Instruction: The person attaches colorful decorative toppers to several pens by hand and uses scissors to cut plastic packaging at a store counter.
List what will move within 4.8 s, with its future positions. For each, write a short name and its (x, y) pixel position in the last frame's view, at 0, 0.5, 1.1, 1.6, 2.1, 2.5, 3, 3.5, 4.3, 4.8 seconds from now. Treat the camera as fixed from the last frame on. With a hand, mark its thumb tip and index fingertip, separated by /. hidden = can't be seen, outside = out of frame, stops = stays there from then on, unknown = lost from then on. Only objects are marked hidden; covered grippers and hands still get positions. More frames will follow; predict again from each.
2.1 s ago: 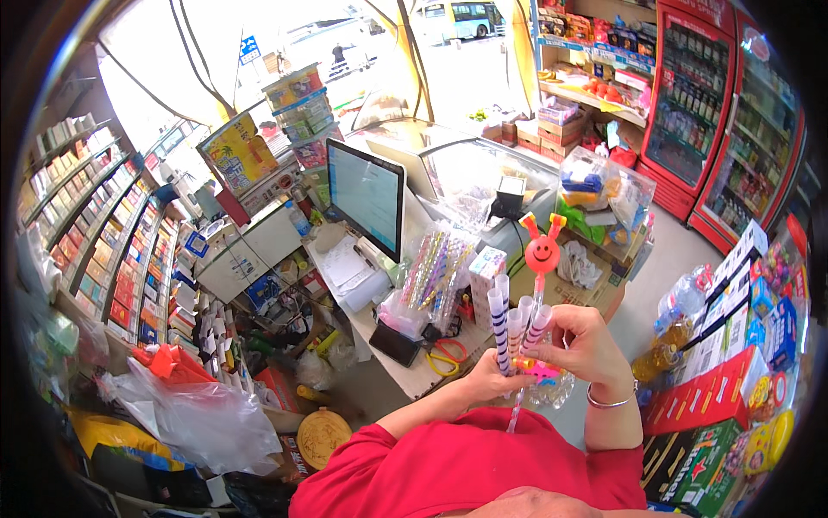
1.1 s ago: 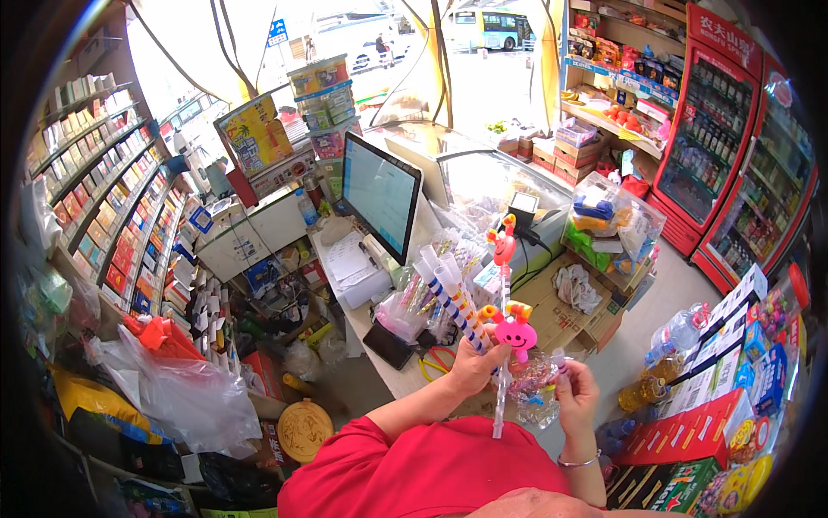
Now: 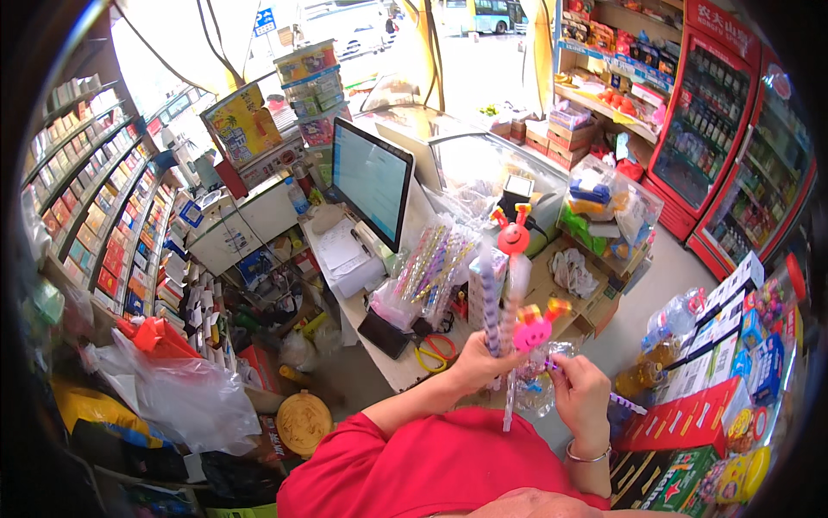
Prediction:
pen with red smiley topper: (516, 298) (502, 333) (500, 304) (507, 309) (502, 312) (488, 306) (487, 301) (492, 297) (486, 310) (493, 310)
pink smiley topper: (532, 334) (508, 298) (503, 309) (507, 317) (509, 319) (510, 319) (512, 325) stops
purple striped pen: (593, 388) (563, 375) (560, 380) (556, 391) (554, 395) (560, 381) (564, 392) (561, 390) (552, 385) (555, 397)
bunch of striped pens: (490, 311) (464, 292) (452, 298) (458, 298) (459, 298) (440, 290) (441, 295) (442, 291) (437, 286) (444, 292)
left hand: (524, 353)/(526, 334) (516, 325)/(516, 311) (516, 337)/(514, 324) (518, 344)/(517, 326) (516, 349)/(517, 323) (496, 336)/(494, 313) (500, 333)/(494, 328) (501, 333)/(494, 327) (498, 327)/(491, 320) (500, 334)/(498, 324)
right hand: (555, 370)/(557, 358) (545, 364)/(551, 352) (541, 368)/(542, 356) (543, 371)/(531, 372) (533, 375)/(537, 369) (546, 374)/(551, 366) (547, 371)/(547, 365) (545, 374)/(540, 372) (539, 365)/(538, 366) (531, 372)/(536, 375)

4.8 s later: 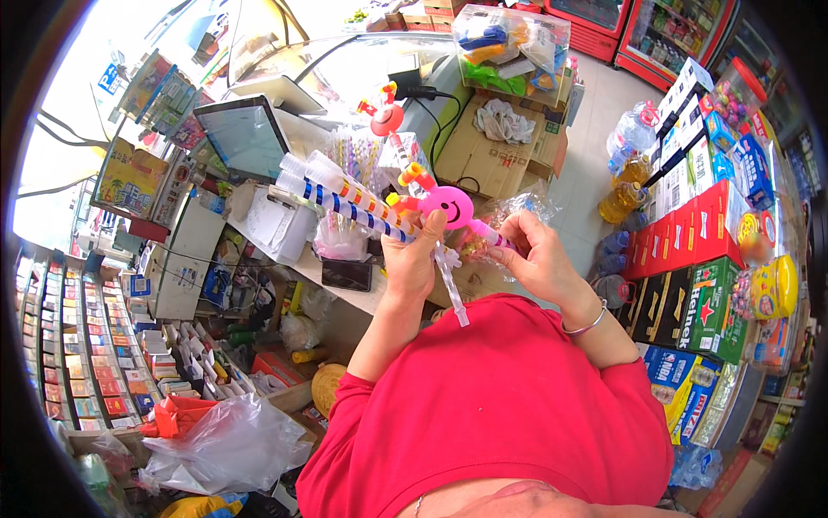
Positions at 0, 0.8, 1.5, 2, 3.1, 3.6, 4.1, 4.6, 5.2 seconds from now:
pen with red smiley topper: (418, 197) (416, 203) (409, 205) (403, 205) (393, 203) (399, 185) (405, 184) (408, 186) (411, 182)
pink smiley topper: (446, 208) (447, 212) (437, 212) (428, 208) (417, 194) (422, 198) (428, 197) (494, 96) (418, 86)
purple striped pen: (536, 262) (536, 261) (529, 254) (530, 252) (521, 244) (517, 265) (516, 275) (514, 215) (437, 208)
bunch of striped pens: (356, 205) (355, 213) (347, 216) (343, 216) (326, 203) (329, 197) (337, 194) (367, 191) (374, 201)
left hand: (439, 219)/(431, 209) (439, 223)/(431, 216) (427, 220)/(422, 217) (418, 216)/(414, 218) (406, 201)/(399, 210) (411, 203)/(407, 200) (415, 202)/(411, 198) (427, 206)/(402, 181) (429, 214)/(420, 196)
right hand: (495, 245)/(503, 245) (500, 238)/(503, 240) (496, 250)/(504, 243) (494, 244)/(501, 231) (480, 234)/(480, 217) (487, 229)/(474, 252) (490, 233)/(477, 258) (513, 162)/(492, 169) (432, 142)/(416, 148)

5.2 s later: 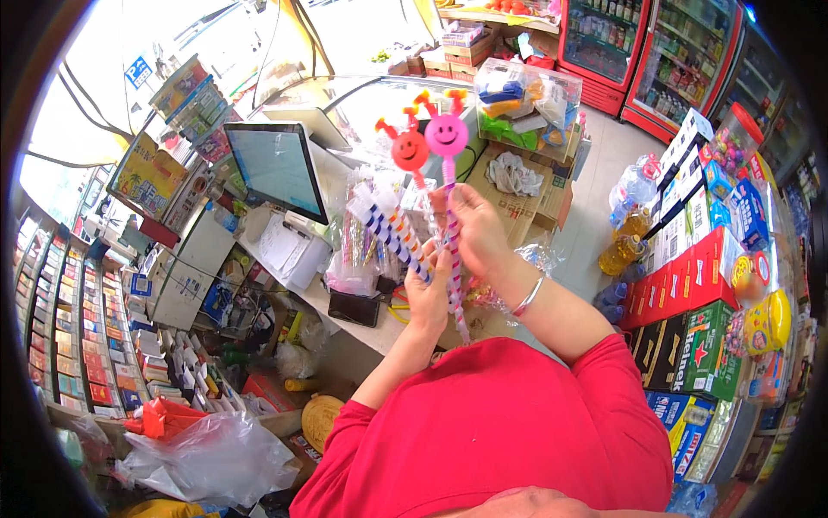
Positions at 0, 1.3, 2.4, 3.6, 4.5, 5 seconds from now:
pen with red smiley topper: (431, 223) (346, 268) (636, 358) (635, 358) (539, 314) (370, 316)
pink smiley topper: (446, 135) (358, 188) (688, 316) (688, 320) (577, 250) (350, 251)
purple striped pen: (454, 249) (360, 291) (604, 390) (604, 387) (526, 351) (396, 343)
bunch of striped pens: (395, 237) (311, 279) (588, 332) (593, 328) (497, 312) (358, 332)
red and yellow scissors: (397, 308) (415, 338) (685, 410) (686, 415) (591, 380) (470, 361)
left hand: (445, 254)/(437, 237) (355, 306)/(361, 300) (606, 400)/(601, 383) (606, 396)/(601, 385) (529, 357)/(525, 344) (407, 352)/(403, 335)
right hand: (454, 188)/(440, 192) (439, 351)/(448, 337) (637, 401)/(666, 396) (640, 399)/(665, 396) (573, 373)/(575, 379) (472, 366)/(481, 369)

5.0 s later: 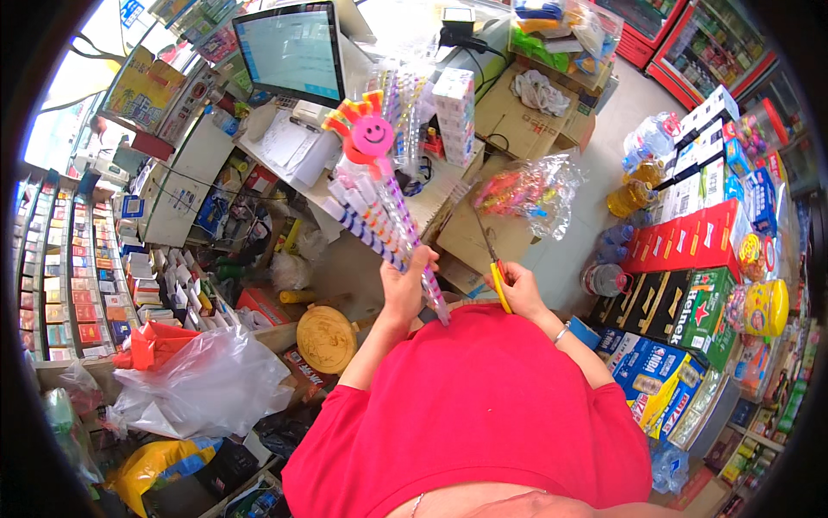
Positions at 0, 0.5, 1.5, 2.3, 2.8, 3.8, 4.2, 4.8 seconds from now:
pen with red smiley topper: (389, 207) (464, 195) (496, 136) (488, 135) stops
pink smiley topper: (373, 135) (506, 156) (515, 106) stops
purple striped pen: (414, 241) (449, 216) (499, 154) (500, 139) (500, 124) stops
bunch of striped pens: (373, 227) (446, 200) (491, 121) (496, 162) (470, 162) (363, 212) (401, 183) (402, 173)
red and yellow scissors: (495, 265) (532, 236) (621, 204) (590, 106) (600, 101) (415, 192) (447, 172) (447, 172)
pink striped pen: hidden hidden hidden (522, 158) (487, 150) hidden hidden hidden
left hand: (427, 250)/(422, 233) (449, 235)/(448, 232) (500, 145)/(493, 143) (510, 196)/(521, 190) (493, 196)/(502, 199) (398, 225)/(401, 217) (432, 212)/(435, 204) (436, 200)/(440, 195)
right hand: (489, 276)/(497, 280) (519, 249)/(525, 251) (592, 225)/(595, 230) (550, 141)/(558, 137) (562, 141)/(572, 139) (425, 206)/(424, 201) (548, 177)/(548, 173) (496, 212)/(491, 196)

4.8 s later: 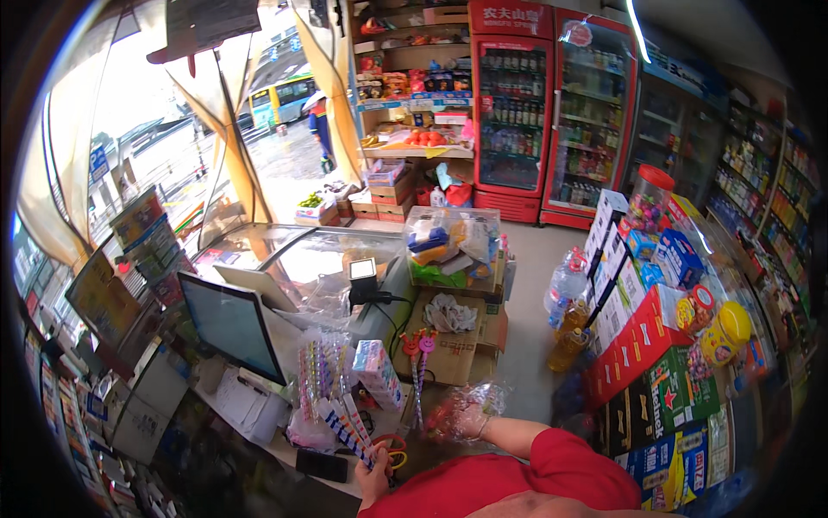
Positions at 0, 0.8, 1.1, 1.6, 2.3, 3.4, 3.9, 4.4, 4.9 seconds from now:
bunch of striped pens: (349, 430) (353, 431) (355, 406) (394, 376) (439, 392) (363, 394) (360, 399) (364, 394) (368, 396)
blue smiley topper: hidden hidden (525, 343) (455, 369) (464, 412) (410, 390) (411, 394) (414, 396) (419, 400)
pink striped pen: hidden hidden hidden (409, 358) (467, 380) (494, 429) (492, 426) (481, 434) (490, 439)
left hand: (384, 447)/(386, 442) (384, 447)/(386, 441) (390, 428)/(394, 421) (438, 399)/(436, 384) (459, 419)/(458, 404) (409, 395)/(396, 390) (410, 400)/(402, 392) (414, 401)/(412, 391) (419, 404)/(409, 395)
right hand: (442, 437)/(435, 424) (479, 409)/(483, 406) (543, 348)/(542, 354) (475, 383)/(482, 381) (471, 397)/(470, 381) (481, 427)/(477, 415) (472, 423)/(468, 410) (466, 432)/(466, 431) (463, 426)/(462, 424)

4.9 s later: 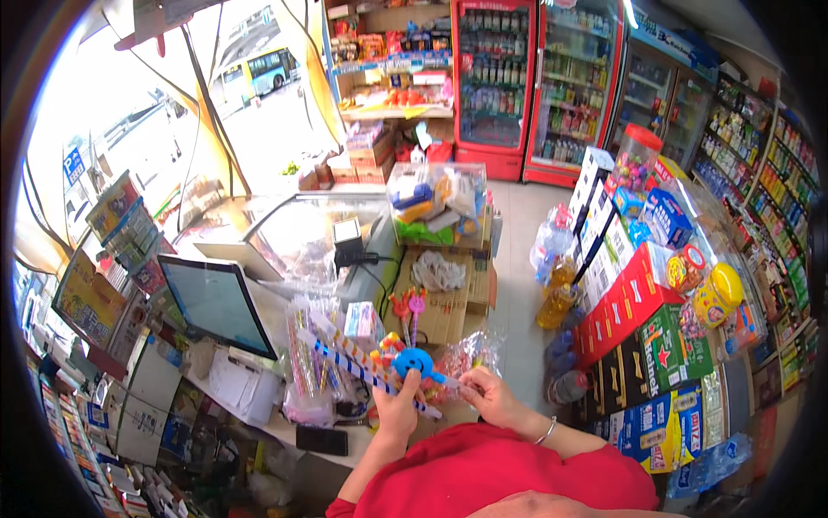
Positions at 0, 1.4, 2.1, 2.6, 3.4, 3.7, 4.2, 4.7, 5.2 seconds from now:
bunch of striped pens: (360, 366) (355, 368) (352, 372) (351, 373) (330, 374) (332, 372) (331, 381) (327, 380) (347, 371)
blue smiley topper: (413, 365) (406, 370) (410, 376) (413, 379) (382, 362) (381, 362) (381, 367) (383, 370) (378, 364)
pink striped pen: (489, 401) (484, 400) (491, 398) (487, 401) (475, 384) (478, 389) (483, 377) (479, 382) (452, 389)
left hand: (414, 370)/(402, 361) (407, 378)/(405, 370) (407, 382)/(402, 370) (415, 386)/(413, 377) (384, 369)/(383, 363) (384, 370)/(381, 359) (386, 375)/(385, 363) (386, 379)/(386, 365) (405, 372)/(400, 366)
right hand: (460, 390)/(459, 388) (450, 395)/(457, 386) (445, 391)/(450, 386) (445, 392)/(447, 391) (438, 384)/(444, 372) (438, 381)/(443, 375) (437, 380)/(433, 367) (435, 377)/(436, 383) (427, 381)/(426, 383)

